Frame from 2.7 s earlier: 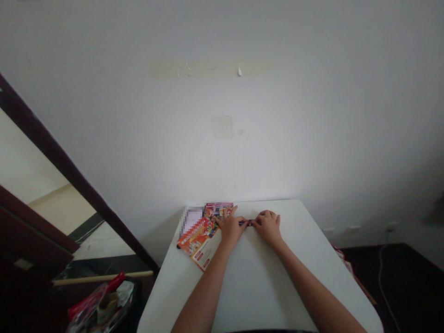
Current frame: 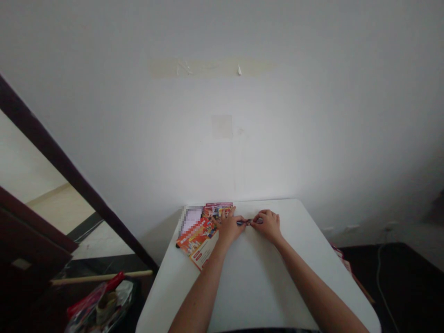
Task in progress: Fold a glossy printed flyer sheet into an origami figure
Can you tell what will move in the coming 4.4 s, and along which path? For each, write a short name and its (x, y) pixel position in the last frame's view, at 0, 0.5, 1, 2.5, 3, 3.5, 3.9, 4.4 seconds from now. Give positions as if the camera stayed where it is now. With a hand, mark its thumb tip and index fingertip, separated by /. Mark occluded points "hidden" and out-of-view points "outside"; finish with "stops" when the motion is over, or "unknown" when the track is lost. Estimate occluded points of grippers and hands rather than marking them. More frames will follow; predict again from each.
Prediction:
right hand: (252, 223)/(254, 222) (254, 223)/(254, 221) (255, 223)/(254, 221) (259, 223)/(254, 221) (260, 223)/(254, 221) (263, 224)/(255, 221) (259, 225)/(255, 222) (256, 223)/(253, 217)

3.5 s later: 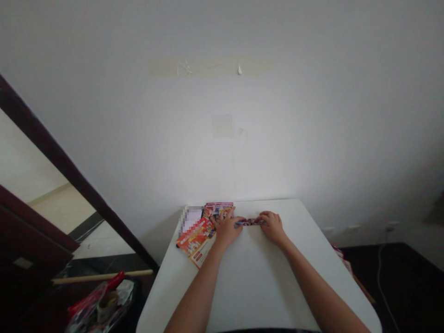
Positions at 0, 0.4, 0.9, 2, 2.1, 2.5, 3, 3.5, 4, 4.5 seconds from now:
left hand: (242, 227)/(245, 218) (244, 227)/(246, 220) (244, 222)/(246, 222) (248, 220)/(250, 217) stops
right hand: (263, 224)/(256, 221) (259, 225)/(255, 222) (256, 223)/(253, 217) (254, 221)/(252, 217) stops

